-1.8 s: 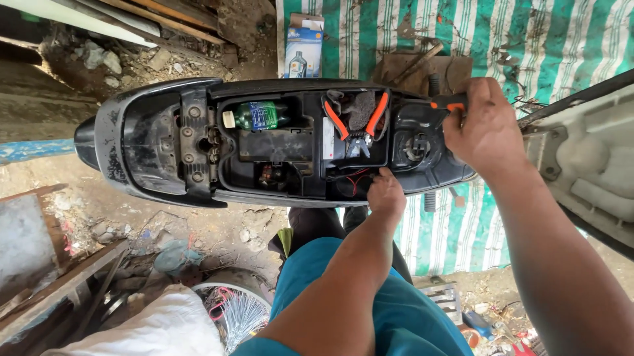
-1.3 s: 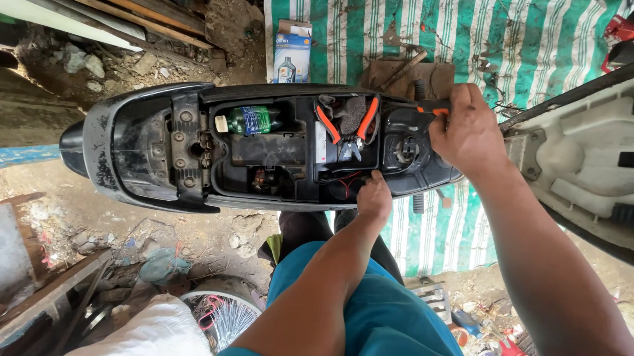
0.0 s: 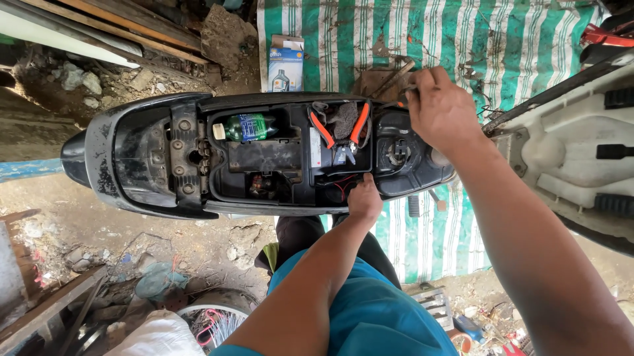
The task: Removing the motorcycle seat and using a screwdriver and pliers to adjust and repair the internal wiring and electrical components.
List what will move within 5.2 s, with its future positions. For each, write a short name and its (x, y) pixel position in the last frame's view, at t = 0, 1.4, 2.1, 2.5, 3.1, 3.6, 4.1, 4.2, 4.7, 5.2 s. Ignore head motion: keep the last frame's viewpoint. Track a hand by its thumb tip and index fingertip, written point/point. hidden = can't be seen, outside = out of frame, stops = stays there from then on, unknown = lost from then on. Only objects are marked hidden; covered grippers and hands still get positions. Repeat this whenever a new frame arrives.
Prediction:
orange and black screwdriver: (401, 104) (413, 106) (414, 115) (474, 213) (449, 273) (438, 254) (439, 255) (441, 253) (447, 255) (454, 257)
left hand: (367, 196)/(369, 179) (375, 196)/(367, 180) (374, 198)/(367, 183) (357, 200)/(363, 192) (367, 199)/(364, 197) (368, 198)/(361, 192) (368, 198)/(355, 179) (368, 196)/(354, 179) (371, 194)/(350, 173) (357, 195)/(356, 183)
right hand: (406, 98)/(420, 80) (407, 114)/(423, 100) (430, 125)/(428, 114) (498, 229)/(503, 219) (466, 291)/(474, 281) (451, 273)/(457, 265) (454, 272)/(459, 265) (455, 272)/(461, 265) (463, 272)/(468, 265) (471, 274)/(477, 266)

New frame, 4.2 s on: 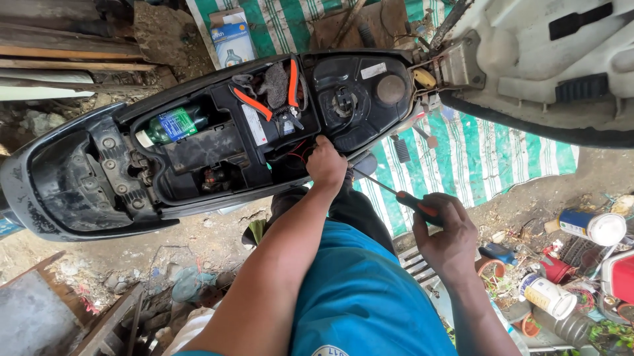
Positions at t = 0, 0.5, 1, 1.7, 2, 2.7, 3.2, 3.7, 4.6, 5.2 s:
orange and black screwdriver: (401, 196) (409, 196) (419, 195) (429, 184) (403, 185) (347, 182) (362, 179) (366, 173) (364, 166) (365, 166)
left hand: (340, 154)/(319, 140) (340, 152)/(313, 135) (323, 157)/(318, 145) (331, 151)/(317, 137) (330, 146)/(325, 137) (321, 155)/(336, 153) (335, 158)/(338, 154) (346, 157)/(340, 147) (333, 161)/(337, 150) (334, 162)/(337, 149)
right hand: (421, 211)/(423, 202) (429, 209)/(432, 200) (441, 208)/(445, 199) (451, 194)/(453, 185) (422, 200)/(424, 191) (353, 198)/(353, 187) (376, 193)/(378, 185) (381, 186)/(378, 183) (383, 177)/(382, 173) (394, 178)/(375, 184)

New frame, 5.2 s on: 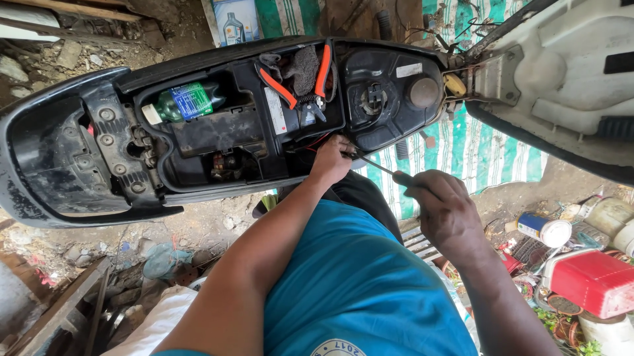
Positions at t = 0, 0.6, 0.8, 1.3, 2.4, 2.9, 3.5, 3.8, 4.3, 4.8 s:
orange and black screwdriver: (397, 176) (393, 175) (394, 183) (466, 199) (443, 176) (430, 164) (431, 161) (432, 156) (431, 156) (421, 163)
left hand: (347, 158)/(350, 145) (346, 157)/(349, 147) (347, 153)/(347, 148) (358, 153)/(352, 157) (344, 155)/(342, 154) stops
right hand: (427, 192)/(406, 196) (413, 193)/(403, 197) (415, 210)/(406, 216) (493, 221)/(489, 220) (474, 187)/(477, 177) (460, 168)/(460, 158) (462, 166)/(461, 155) (457, 160)/(458, 148) (454, 159)/(460, 150) (437, 167)/(444, 160)

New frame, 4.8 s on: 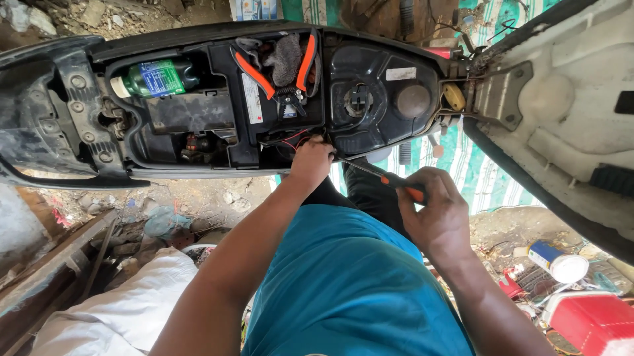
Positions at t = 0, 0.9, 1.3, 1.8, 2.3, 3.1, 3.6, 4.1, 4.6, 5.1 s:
orange and black screwdriver: (386, 179) (386, 172) (385, 172) (389, 176) (382, 174) (376, 179) (398, 158) (415, 181) (416, 177) (406, 112)
left hand: (333, 157)/(331, 153) (330, 155)/(330, 151) (330, 155)/(331, 151) (330, 154)/(330, 148) (331, 153)/(328, 147) (330, 154)/(329, 152) (332, 155)/(332, 152) (329, 167)/(327, 167) (322, 168)/(322, 163) (300, 83)/(293, 101)
right hand: (402, 187)/(410, 181) (406, 176)/(412, 172) (402, 177)/(408, 173) (413, 180)/(417, 176) (401, 181)/(405, 179) (390, 194)/(388, 191) (426, 162)/(431, 155) (441, 186)/(452, 177) (449, 185)/(457, 178) (436, 132)/(450, 126)

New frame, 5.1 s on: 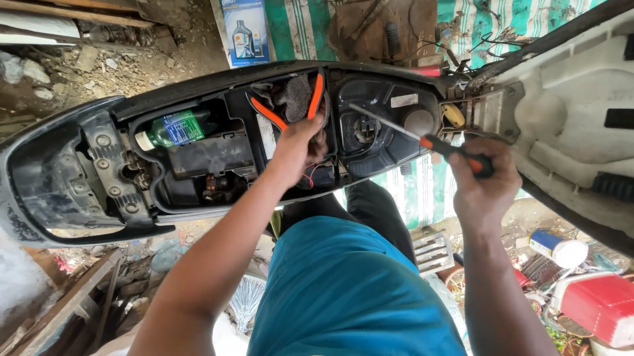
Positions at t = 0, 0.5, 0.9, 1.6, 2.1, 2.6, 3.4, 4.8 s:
orange and black screwdriver: (425, 141) (396, 85) (378, 82) (398, 85) (427, 179) (434, 249) (556, 259) hidden
left hand: (321, 121)/(316, 139) (329, 82)/(334, 77) (335, 85)/(333, 73) (328, 68)/(320, 64) (312, 83)/(315, 95) (430, 223)/(411, 233) (559, 263)/(555, 269) unknown
right hand: (456, 158)/(469, 152) (419, 84)/(427, 74) (392, 76)/(401, 70) (430, 68)/(432, 66) (455, 202)/(463, 199) (438, 272)/(437, 255) (537, 329)/(530, 322) outside

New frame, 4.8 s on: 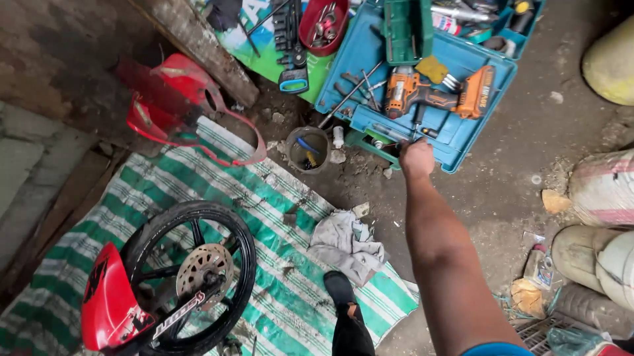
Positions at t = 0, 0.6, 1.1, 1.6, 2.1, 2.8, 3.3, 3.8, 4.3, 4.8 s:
small black-handled wrench: (417, 124) (415, 156) outside outside outside outside outside outside outside outside
right hand: (409, 140)/(420, 145) (418, 176)/(417, 186) outside outside outside outside outside outside outside outside

